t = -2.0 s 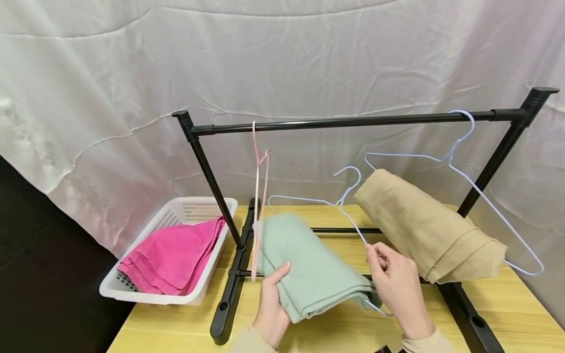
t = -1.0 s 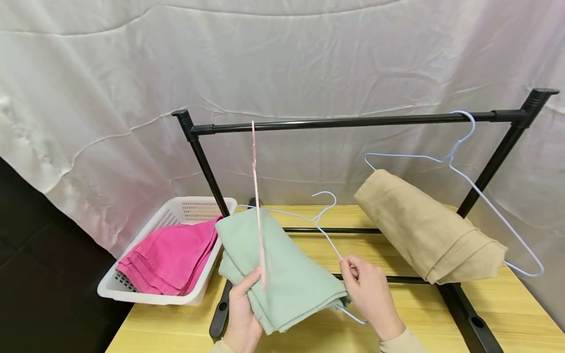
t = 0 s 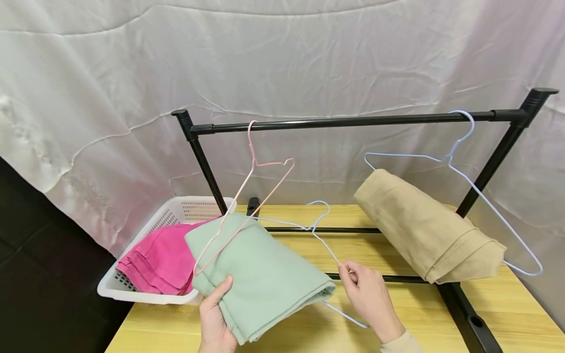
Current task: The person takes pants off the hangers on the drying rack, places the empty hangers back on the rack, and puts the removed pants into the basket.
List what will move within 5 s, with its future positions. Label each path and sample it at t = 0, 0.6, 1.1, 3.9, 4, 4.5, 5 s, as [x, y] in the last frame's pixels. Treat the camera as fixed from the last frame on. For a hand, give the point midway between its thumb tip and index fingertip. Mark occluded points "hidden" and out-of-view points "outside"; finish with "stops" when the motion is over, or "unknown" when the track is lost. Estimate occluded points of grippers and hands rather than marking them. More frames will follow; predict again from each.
mint green pants: [256, 277] [235, 291] [216, 294] hidden hidden hidden hidden
light blue wire hanger: [309, 247] [300, 263] [297, 272] [332, 265] [332, 265] [343, 264] [346, 264]
left hand: [230, 270] [209, 275] [187, 278] unknown
right hand: [340, 273] [337, 281] [336, 284] [375, 285] [377, 285] [382, 282] [386, 283]

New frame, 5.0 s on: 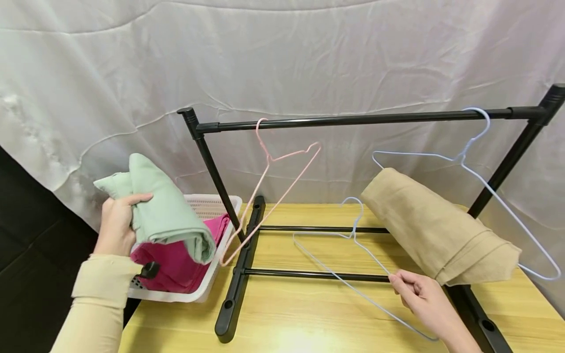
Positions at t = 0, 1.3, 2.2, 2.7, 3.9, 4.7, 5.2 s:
mint green pants: hidden [176, 242] [175, 244] [161, 243] stops
light blue wire hanger: [353, 265] [351, 265] [357, 263] [366, 253] [365, 222] [364, 183] [353, 183]
right hand: [394, 284] [392, 285] [394, 282] [399, 277] [398, 258] [382, 212] [368, 209]

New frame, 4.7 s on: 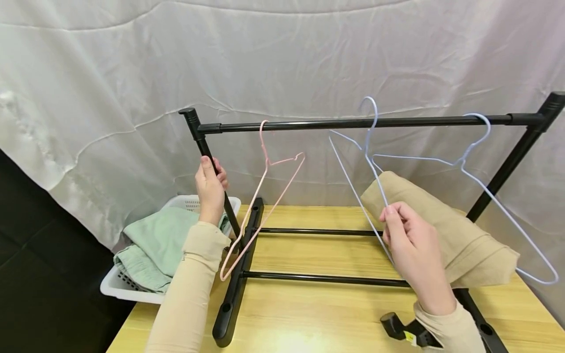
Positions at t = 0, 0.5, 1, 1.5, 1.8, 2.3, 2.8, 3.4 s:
light blue wire hanger: [366, 186] [355, 186] [338, 194] [340, 199] stops
right hand: [384, 215] [369, 212] [350, 222] [343, 229] [348, 232] [368, 231] [446, 222] [510, 222]

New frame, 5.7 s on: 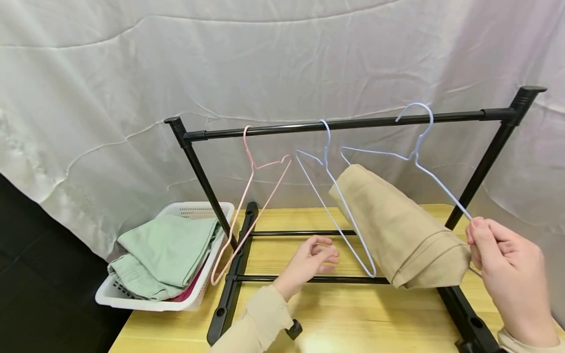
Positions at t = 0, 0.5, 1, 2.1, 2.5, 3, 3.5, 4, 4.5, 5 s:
khaki pants: [397, 229] [387, 243] [376, 254] [354, 261] [352, 261] [351, 262] [348, 264] [344, 266] [344, 267] [349, 263]
light blue wire hanger: [415, 187] [399, 201] [387, 213] [366, 220] [363, 220] [364, 219] [358, 222] [350, 225] stops
left hand: [336, 245] [355, 238] [351, 241] [330, 244] stops
right hand: [472, 232] [456, 248] [442, 260] [421, 260] [417, 260] [419, 259] [413, 262] [402, 263] [406, 267] [407, 266]

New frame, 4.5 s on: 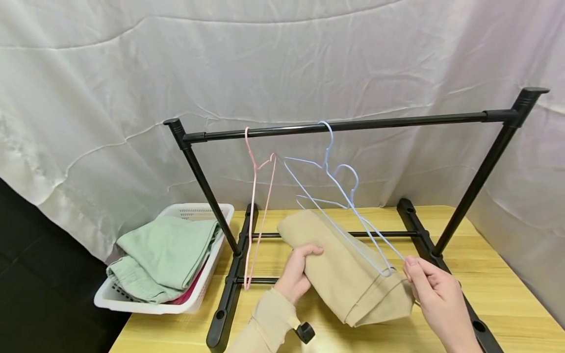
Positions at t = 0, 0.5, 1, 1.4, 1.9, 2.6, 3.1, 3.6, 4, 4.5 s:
khaki pants: [345, 270] [350, 265] [350, 266] [349, 269] [347, 269] [337, 257] [333, 273] [310, 285] [292, 290] [271, 291]
light blue wire hanger: [352, 227] [353, 224] [359, 224] [358, 225] [358, 225] [360, 224] [366, 228] [373, 226] stops
left hand: [325, 246] [328, 247] [324, 241] [325, 244] [327, 241] [320, 236] [309, 253] [290, 268] [272, 273] [250, 272]

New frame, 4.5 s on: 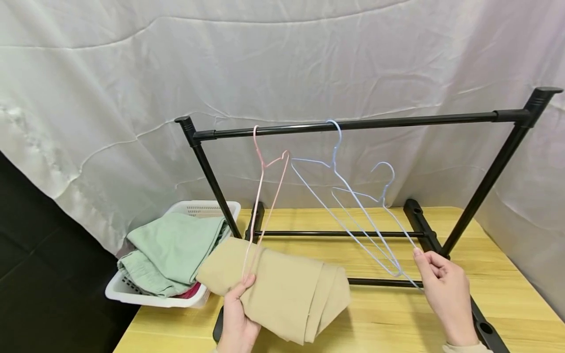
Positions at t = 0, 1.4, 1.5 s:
khaki pants: [276, 288] [216, 293] hidden
left hand: [256, 269] [200, 272] unknown

